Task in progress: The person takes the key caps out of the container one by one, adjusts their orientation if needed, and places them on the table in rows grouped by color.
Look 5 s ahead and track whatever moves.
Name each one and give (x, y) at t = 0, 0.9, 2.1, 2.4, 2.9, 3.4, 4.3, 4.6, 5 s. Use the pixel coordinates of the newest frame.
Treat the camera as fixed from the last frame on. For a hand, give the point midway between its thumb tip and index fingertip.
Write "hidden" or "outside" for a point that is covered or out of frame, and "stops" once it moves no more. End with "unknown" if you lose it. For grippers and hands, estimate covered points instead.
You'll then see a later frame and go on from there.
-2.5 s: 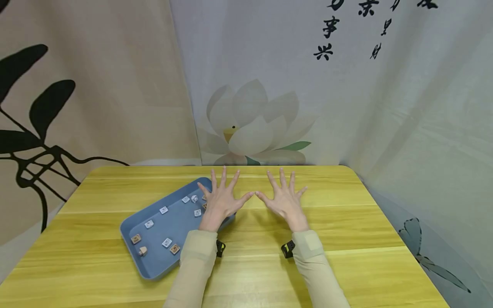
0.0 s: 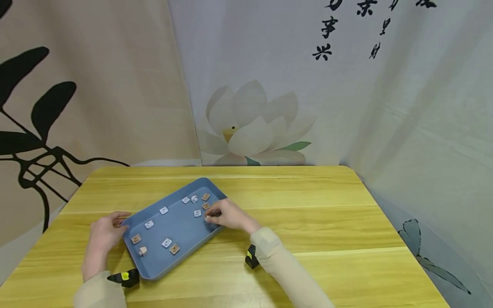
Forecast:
pink key cap: (208, 218) (229, 198) (247, 194) (255, 195) (260, 197) (260, 201) stops
right hand: (201, 218) (222, 198) (240, 193) (247, 196) (251, 198) (253, 202) (252, 206) (251, 195) (208, 201)

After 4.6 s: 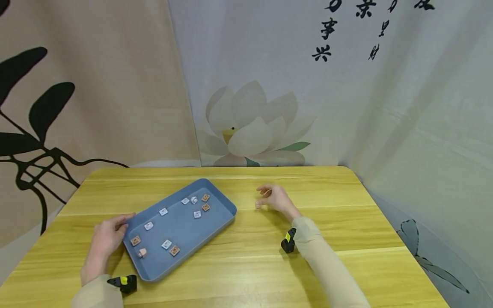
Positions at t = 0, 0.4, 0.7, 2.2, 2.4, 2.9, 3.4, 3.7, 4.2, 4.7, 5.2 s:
pink key cap: (174, 251) (174, 251) (174, 251) (185, 230) (192, 225) (215, 214) (238, 203) (249, 200) (267, 198) stops
right hand: (251, 196) (208, 202) (176, 234) (179, 232) (186, 225) (209, 214) (231, 203) (242, 199) (260, 199) stops

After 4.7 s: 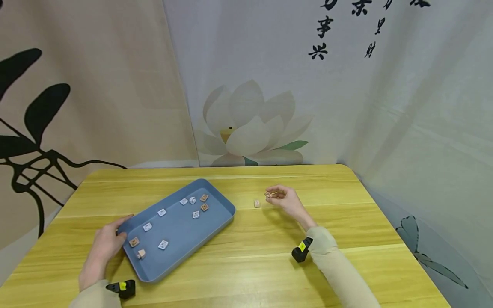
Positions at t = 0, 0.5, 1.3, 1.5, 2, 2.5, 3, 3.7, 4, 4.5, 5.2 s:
right hand: (262, 195) (261, 197) (260, 195) (262, 197) (261, 194) (261, 196) (259, 201) (260, 202) (260, 194) (236, 185) (201, 199)

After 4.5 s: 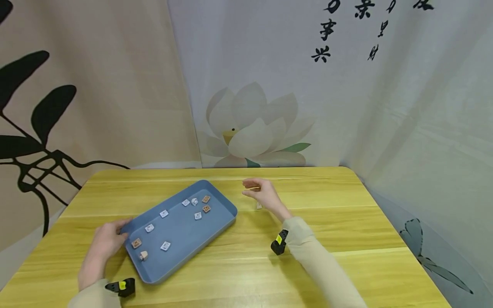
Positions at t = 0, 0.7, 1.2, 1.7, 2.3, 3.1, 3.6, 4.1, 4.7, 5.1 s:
pink key cap: (206, 209) (206, 209) (205, 210) (205, 212) (215, 203) (247, 202) (259, 200) (266, 198) (267, 197) (272, 199)
right hand: (238, 187) (204, 200) (199, 209) (199, 212) (208, 203) (240, 201) (252, 201) (256, 199) (259, 195) (265, 198)

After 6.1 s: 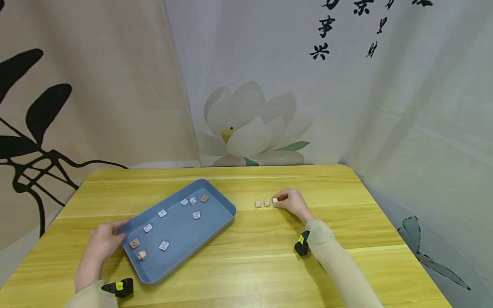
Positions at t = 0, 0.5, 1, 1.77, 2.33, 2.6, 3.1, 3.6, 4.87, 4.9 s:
pink key cap: (205, 198) (205, 198) (205, 198) (205, 198) (205, 198) (204, 199) (203, 203) (202, 208) (233, 192) (234, 192)
right hand: (268, 201) (268, 201) (269, 194) (219, 183) (198, 194) (197, 197) (197, 202) (197, 209) (226, 194) (227, 194)

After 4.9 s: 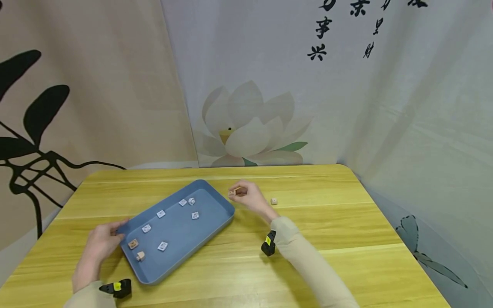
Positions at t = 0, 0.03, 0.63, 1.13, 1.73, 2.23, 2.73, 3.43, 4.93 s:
pink key cap: (232, 192) (233, 193) (244, 191) (252, 192) (268, 190) (275, 188) (282, 192) (283, 199) (281, 200)
right hand: (225, 194) (225, 194) (237, 194) (243, 192) (257, 191) (267, 188) (275, 192) (277, 199) (262, 181)

